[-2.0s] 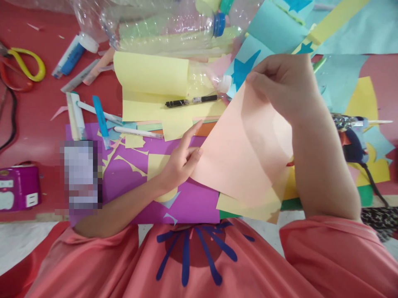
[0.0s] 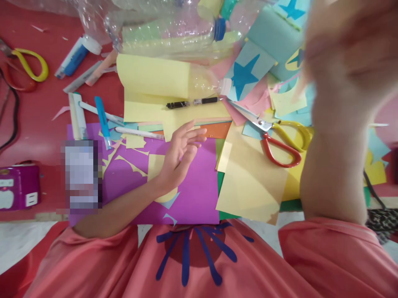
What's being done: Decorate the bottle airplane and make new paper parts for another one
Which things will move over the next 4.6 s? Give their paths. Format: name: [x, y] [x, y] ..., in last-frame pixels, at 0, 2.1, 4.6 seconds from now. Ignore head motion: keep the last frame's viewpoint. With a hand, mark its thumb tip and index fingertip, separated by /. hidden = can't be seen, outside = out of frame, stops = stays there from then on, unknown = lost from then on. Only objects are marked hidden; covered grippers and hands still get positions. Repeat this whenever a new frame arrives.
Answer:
large peach paper sheet: hidden [221, 102] [176, 87]
large scissors with red and yellow handles: [269, 132] [269, 132] [263, 186]
left hand: [195, 149]/[197, 125] [180, 130]/[180, 132] [153, 127]/[151, 118]

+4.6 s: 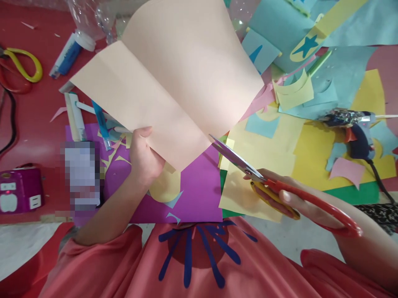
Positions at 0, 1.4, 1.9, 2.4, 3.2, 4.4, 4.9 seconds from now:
large peach paper sheet: [174, 83] [177, 84] [181, 84] [187, 93] [199, 101] [203, 108] [204, 109]
large scissors with red and yellow handles: [267, 184] hidden hidden [257, 183] hidden [256, 181] [255, 179]
left hand: [152, 127]/[150, 117] [154, 126]/[153, 116] [159, 129]/[160, 121] [169, 137]/[171, 122] [166, 128]/[165, 121] [180, 137]/[176, 135] [184, 139]/[175, 130]

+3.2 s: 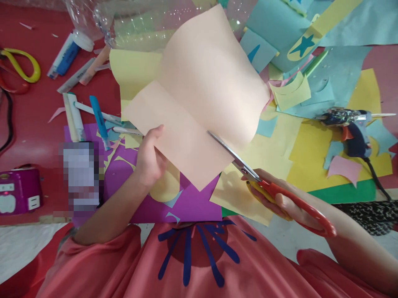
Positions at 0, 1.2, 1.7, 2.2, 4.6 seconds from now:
large peach paper sheet: [198, 101] [201, 108] [203, 108] [207, 116] [218, 122]
left hand: [165, 128]/[164, 121] [179, 136]/[175, 134] [183, 139]/[174, 129] [189, 145]/[182, 139] [179, 134]/[176, 134]

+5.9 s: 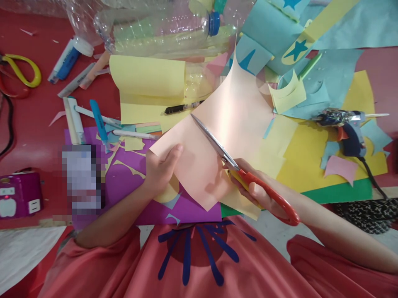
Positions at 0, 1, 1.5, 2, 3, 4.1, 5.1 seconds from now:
large peach paper sheet: [219, 132] [220, 132] [221, 131] [225, 131] [230, 99] stops
small peach paper strip: hidden hidden hidden hidden [199, 166] [195, 146] [206, 147]
large scissors with red and yellow handles: [240, 172] [239, 170] [240, 170] [260, 161] [287, 149] [282, 146] [282, 146]
left hand: [182, 144]/[182, 146] [182, 141]/[180, 140] [183, 142]/[181, 140] [180, 143]/[177, 141] [190, 146]/[189, 144] [181, 119]/[190, 119] [204, 145]/[202, 129]

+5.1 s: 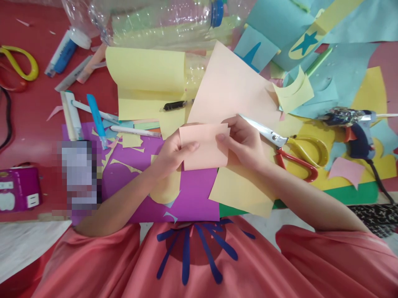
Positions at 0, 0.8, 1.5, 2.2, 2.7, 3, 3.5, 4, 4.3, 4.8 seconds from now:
small peach paper strip: [205, 146] [206, 149] [206, 151] [207, 151] [207, 151] [207, 152] [205, 165] [213, 144] [199, 137] [204, 127]
left hand: [202, 144]/[201, 127] [196, 138]/[193, 127] [197, 142]/[197, 131] [196, 141]/[199, 127] [195, 141]/[200, 133] [194, 141]/[201, 132] [199, 151]/[207, 146] [197, 150]/[201, 120] [183, 126]/[171, 108] [185, 131]/[172, 109]
right hand: [215, 135]/[221, 132] [215, 135]/[225, 139] [214, 135]/[224, 144] [213, 135]/[224, 143] [213, 134]/[224, 144] [213, 134]/[225, 143] [210, 148]/[213, 154] [226, 128]/[232, 135] [219, 132]/[228, 140] [226, 122]/[235, 136]

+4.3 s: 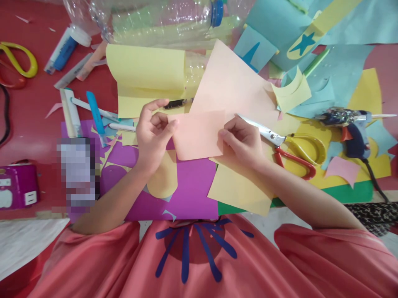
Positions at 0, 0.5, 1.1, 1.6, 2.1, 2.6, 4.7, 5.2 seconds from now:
small peach paper strip: [198, 135] [204, 125] [207, 119] [207, 121] [210, 121] [210, 120] [217, 142] [204, 144]
left hand: [183, 123]/[170, 106] [184, 128]/[172, 107] [185, 129]/[188, 129] [186, 132]/[188, 117] [191, 138]/[190, 108] [193, 141]/[187, 101] unknown
right hand: [218, 130]/[227, 138] [225, 120]/[234, 134] [227, 119]/[236, 131] [228, 119]/[237, 130] [230, 119]/[236, 129] [234, 115]/[234, 125] [243, 109]/[245, 133] [272, 101]/[241, 122]

